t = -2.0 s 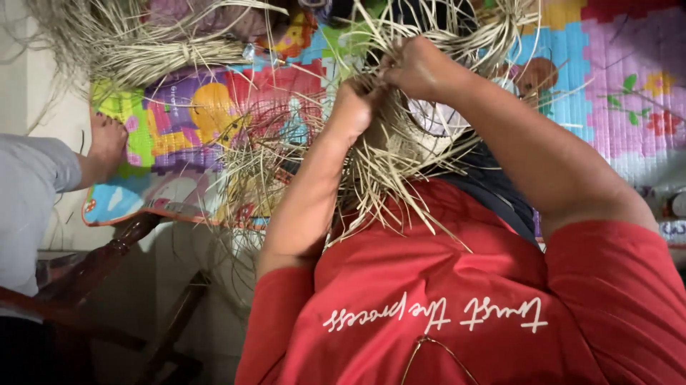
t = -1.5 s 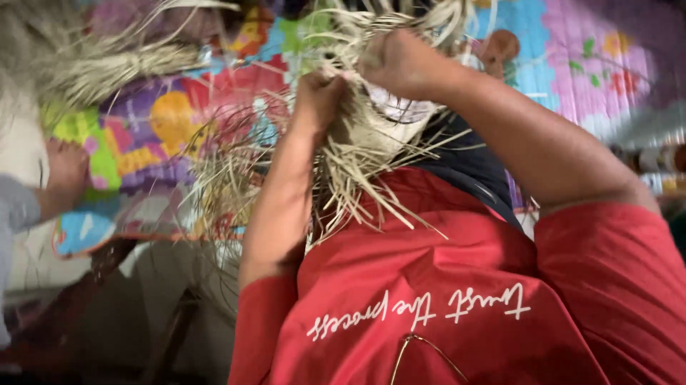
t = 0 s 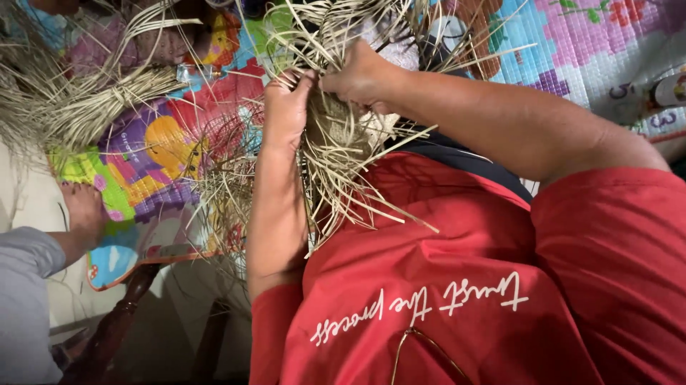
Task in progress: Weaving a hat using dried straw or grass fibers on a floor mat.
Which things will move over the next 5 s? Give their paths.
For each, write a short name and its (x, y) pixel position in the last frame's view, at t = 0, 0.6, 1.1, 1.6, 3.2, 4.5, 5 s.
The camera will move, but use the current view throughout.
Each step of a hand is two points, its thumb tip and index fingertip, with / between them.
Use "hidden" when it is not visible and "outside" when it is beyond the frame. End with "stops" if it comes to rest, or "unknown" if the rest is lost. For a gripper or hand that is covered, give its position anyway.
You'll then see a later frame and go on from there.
left hand: (311, 75)/(315, 82) (313, 84)/(317, 83) (313, 76)/(313, 77) (308, 76)/(311, 82) (318, 72)/(318, 72) (323, 72)/(314, 59) (314, 49)/(310, 43)
right hand: (328, 90)/(345, 81) (287, 46)/(300, 57) (314, 73)/(318, 67) (327, 93)/(327, 81) (309, 56)/(305, 48) (481, 54)/(445, 40) (339, 104)/(320, 57)

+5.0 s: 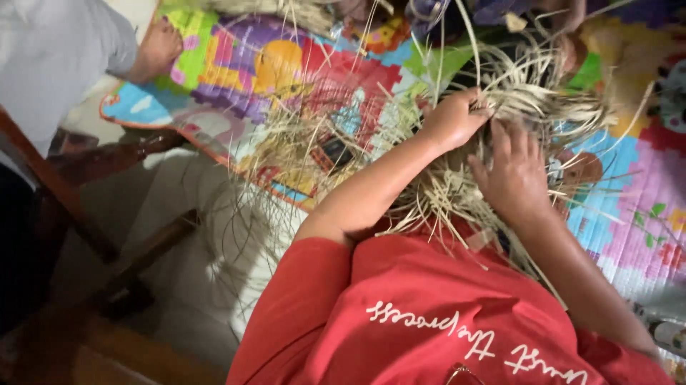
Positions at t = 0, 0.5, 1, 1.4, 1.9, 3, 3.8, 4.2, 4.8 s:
partly woven straw hat on a round form: (480, 160) (475, 137) (480, 130) (478, 131) (491, 133) (495, 130) (484, 127) (485, 141) (476, 152)
left hand: (491, 112)/(483, 105) (413, 8)/(400, 8) (323, 101)/(321, 113) (370, 140)/(373, 129) outside (544, 352)/(571, 367) (356, 206)/(349, 196) (316, 210)/(329, 174) (418, 153)/(404, 146)
right hand: (469, 159)/(494, 121) (472, 167)/(493, 132) (473, 161)/(495, 124) (478, 165)/(499, 128) (491, 167)/(512, 131) (493, 166)/(511, 128) (488, 164)/(505, 126) (490, 175)/(508, 141) (485, 171)/(500, 135)

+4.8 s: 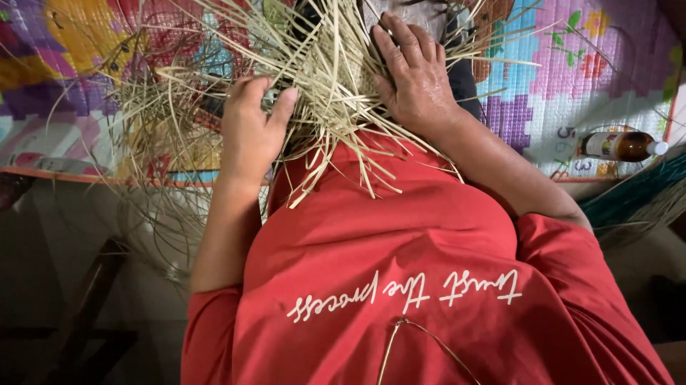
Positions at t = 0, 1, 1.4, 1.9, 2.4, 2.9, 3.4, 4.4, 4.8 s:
partly woven straw hat on a round form: (359, 59) (345, 58) (349, 62) (359, 55) (364, 58) (364, 49) (364, 49) (358, 71) (354, 73)
left hand: (290, 90)/(274, 82) (300, 65)/(288, 63) (311, 65)/(311, 73) (325, 60)/(317, 57) (317, 55)/(302, 55) (312, 41)/(309, 45) (312, 44)/(316, 51) (279, 50)/(284, 68) (299, 70)/(282, 72)
right hand: (378, 77)/(377, 28) (368, 132)/(344, 107) (389, 83)/(376, 44) (373, 100)/(343, 83) (427, 103)/(423, 99) (440, 59)/(428, 39) (339, 44)/(324, 31) (298, 139)/(294, 136) (299, 143)/(295, 140)

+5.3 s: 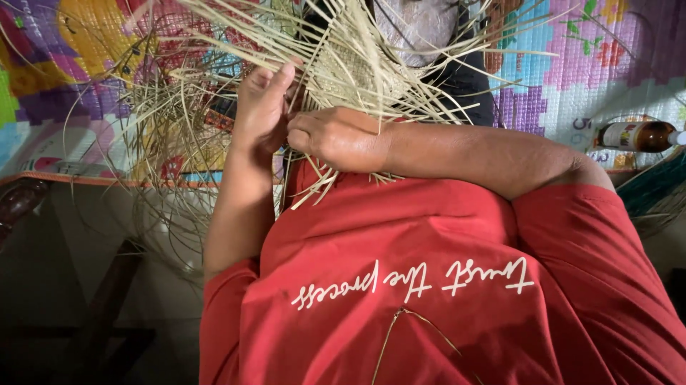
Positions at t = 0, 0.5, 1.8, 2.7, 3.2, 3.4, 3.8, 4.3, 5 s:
partly woven straw hat on a round form: (359, 66) (360, 67) (361, 65) (364, 63) (369, 67) (365, 63) (369, 56) (365, 45) (368, 36)
left hand: (290, 72)/(275, 92) (305, 90)/(308, 93) (302, 87)/(309, 82) (301, 80)/(307, 82) (297, 80)/(301, 90) (301, 85)/(303, 87) (301, 80)/(304, 82) (302, 72)/(308, 83) (303, 72)/(309, 74)
right hand: (309, 145)/(307, 143) (301, 144)/(301, 147) (316, 86)/(313, 78) (299, 74)/(301, 68) (330, 88)/(318, 88) (306, 72)/(293, 73) (303, 58)/(312, 55) (298, 63)/(300, 56) (299, 81)/(290, 68)

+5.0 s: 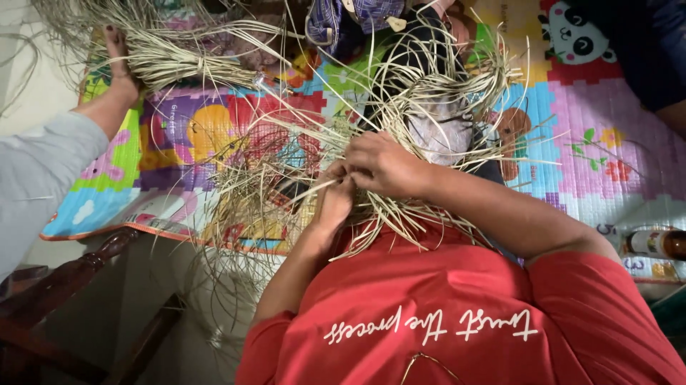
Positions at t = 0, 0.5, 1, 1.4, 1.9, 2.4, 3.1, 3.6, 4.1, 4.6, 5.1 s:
partly woven straw hat on a round form: (407, 148) (405, 153) (409, 164) (408, 163) (408, 163) (397, 167) (404, 174) (409, 160) (410, 163) (404, 171) (408, 169)
left hand: (358, 170)/(362, 171) (350, 165)/(348, 171) (351, 171)/(354, 178) (363, 173)/(362, 177) (358, 175)/(359, 180) (343, 175)/(344, 174) (349, 173)/(348, 175) (353, 176)/(354, 181) (353, 169)/(352, 180) (355, 173)/(355, 171) (348, 172)/(349, 171)
right hand: (354, 175)/(348, 166) (362, 180)/(357, 176) (368, 175)/(379, 177) (371, 176)/(377, 174) (357, 170)/(361, 175) (364, 146)/(358, 148) (376, 161)/(359, 156) (360, 158)/(349, 163) (368, 173)/(367, 178) (357, 161)/(358, 157) (367, 171)/(356, 173)

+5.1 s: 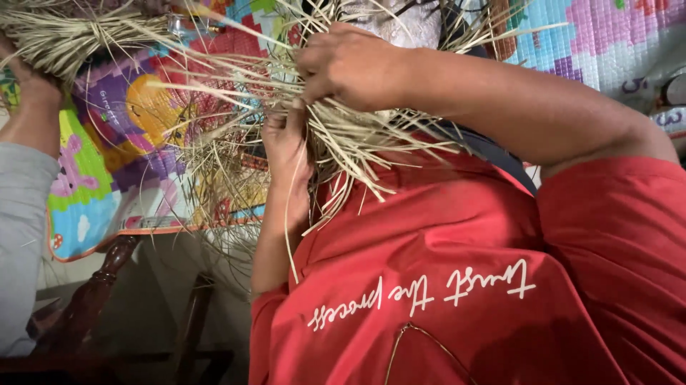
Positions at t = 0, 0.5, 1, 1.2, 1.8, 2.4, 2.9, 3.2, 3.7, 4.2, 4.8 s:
left hand: (300, 105)/(301, 103) (304, 102)/(305, 98) (313, 104)/(301, 98) (301, 104)/(297, 104) (305, 102)/(303, 94) (306, 101)/(308, 96) (308, 97)/(311, 97) (302, 97)/(306, 95) (282, 95)/(298, 89) (305, 89)/(307, 94) (301, 86)/(304, 96)
right hand: (317, 98)/(306, 105) (318, 95)/(313, 101) (291, 97)/(291, 97) (325, 93)/(302, 95) (294, 91)/(304, 85) (300, 96)/(298, 96) (312, 89)/(308, 83) (312, 83)/(307, 85) (272, 85)/(268, 78) (320, 86)/(314, 77) (322, 84)/(311, 83)

